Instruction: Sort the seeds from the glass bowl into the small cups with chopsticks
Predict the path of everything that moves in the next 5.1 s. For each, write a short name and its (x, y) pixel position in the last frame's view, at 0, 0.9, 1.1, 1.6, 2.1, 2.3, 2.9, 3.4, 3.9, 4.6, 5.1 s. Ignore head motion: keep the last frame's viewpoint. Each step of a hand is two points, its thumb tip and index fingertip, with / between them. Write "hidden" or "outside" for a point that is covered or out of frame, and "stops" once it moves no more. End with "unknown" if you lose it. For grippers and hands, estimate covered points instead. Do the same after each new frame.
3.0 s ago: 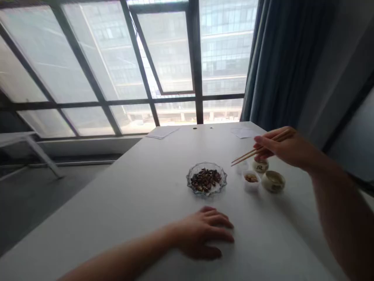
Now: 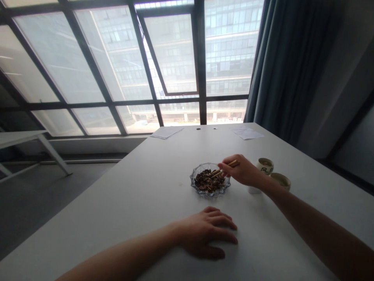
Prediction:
pair of wooden chopsticks: (223, 170) (219, 171) (221, 170) (280, 153) (274, 150) (243, 155) (224, 168) (279, 152) (279, 149) (226, 163) (230, 163)
right hand: (215, 167)/(220, 174) (212, 171)/(216, 176) (214, 166)/(219, 174) (262, 145)/(268, 154) (258, 142)/(262, 149) (236, 149)/(236, 156) (218, 163)/(222, 170) (263, 145)/(267, 153) (264, 143)/(267, 150) (220, 157)/(222, 166) (223, 160)/(226, 167)

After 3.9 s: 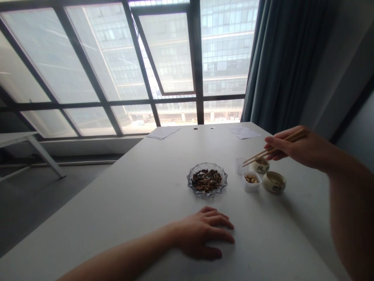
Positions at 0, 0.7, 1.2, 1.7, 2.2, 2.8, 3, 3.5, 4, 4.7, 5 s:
pair of wooden chopsticks: (274, 148) (223, 163) (226, 163) (223, 170) (218, 171) (216, 173) (225, 166) (217, 170) (222, 166) (268, 154) (255, 150)
right hand: (259, 142)/(263, 149) (217, 157)/(219, 166) (220, 160)/(222, 167) (216, 166)/(220, 172) (208, 162)/(213, 171) (207, 171)/(211, 178) (216, 160)/(220, 168) (209, 168)/(213, 175) (215, 159)/(218, 168) (254, 149)/(260, 156) (244, 142)/(246, 150)

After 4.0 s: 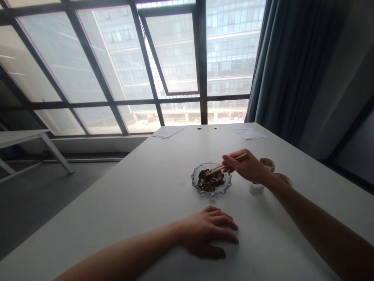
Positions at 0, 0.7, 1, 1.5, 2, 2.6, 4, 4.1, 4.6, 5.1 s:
pair of wooden chopsticks: (226, 165) (274, 155) (260, 150) (224, 170) (227, 168) (224, 172) (303, 157) (300, 159) (294, 153) (243, 156)
right hand: (220, 159)/(222, 167) (259, 149)/(266, 156) (249, 142)/(251, 150) (215, 168)/(218, 175) (219, 162)/(222, 171) (214, 168)/(220, 176) (286, 153)/(293, 159) (281, 156)/(290, 160) (275, 149)/(284, 156) (235, 153)/(236, 161)

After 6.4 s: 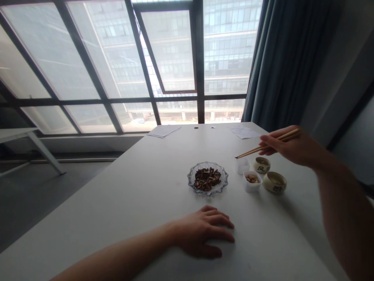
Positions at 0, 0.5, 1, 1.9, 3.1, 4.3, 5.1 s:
pair of wooden chopsticks: (267, 145) (291, 159) (247, 154) (237, 161) (288, 146) (229, 166) (242, 156)
right hand: (257, 138)/(258, 146) (279, 153)/(284, 160) (241, 152)/(241, 159) (228, 159)/(234, 168) (277, 142)/(277, 149) (222, 164)/(224, 171) (235, 150)/(235, 159)

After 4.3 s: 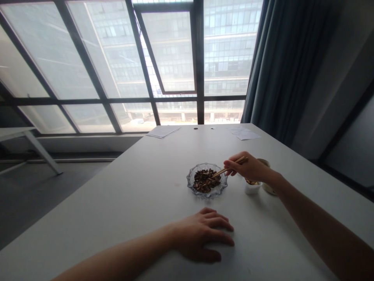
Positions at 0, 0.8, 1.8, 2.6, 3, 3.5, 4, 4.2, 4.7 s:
pair of wooden chopsticks: (228, 168) (243, 158) (274, 146) (231, 165) (230, 167) stops
right hand: (222, 166)/(224, 173) (236, 151)/(235, 161) (267, 137)/(265, 147) (223, 163)/(226, 170) (222, 163)/(224, 171) (219, 167)/(224, 176) (221, 165)/(227, 173) (221, 166)/(226, 174) (220, 168)/(224, 175)

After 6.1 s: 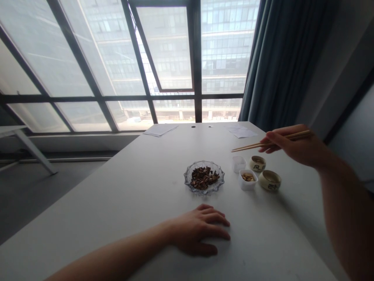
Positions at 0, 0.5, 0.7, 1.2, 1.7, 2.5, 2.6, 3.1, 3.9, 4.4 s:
pair of wooden chopsticks: (272, 142) (226, 165) (225, 166) (233, 160) (288, 156) (261, 149) (247, 155) (224, 165) stops
right hand: (266, 134)/(262, 143) (216, 163)/(221, 170) (215, 164)/(221, 171) (224, 156)/(228, 165) (270, 152)/(279, 160) (252, 143)/(253, 152) (238, 152)/(241, 160) (217, 162)/(223, 170) stops

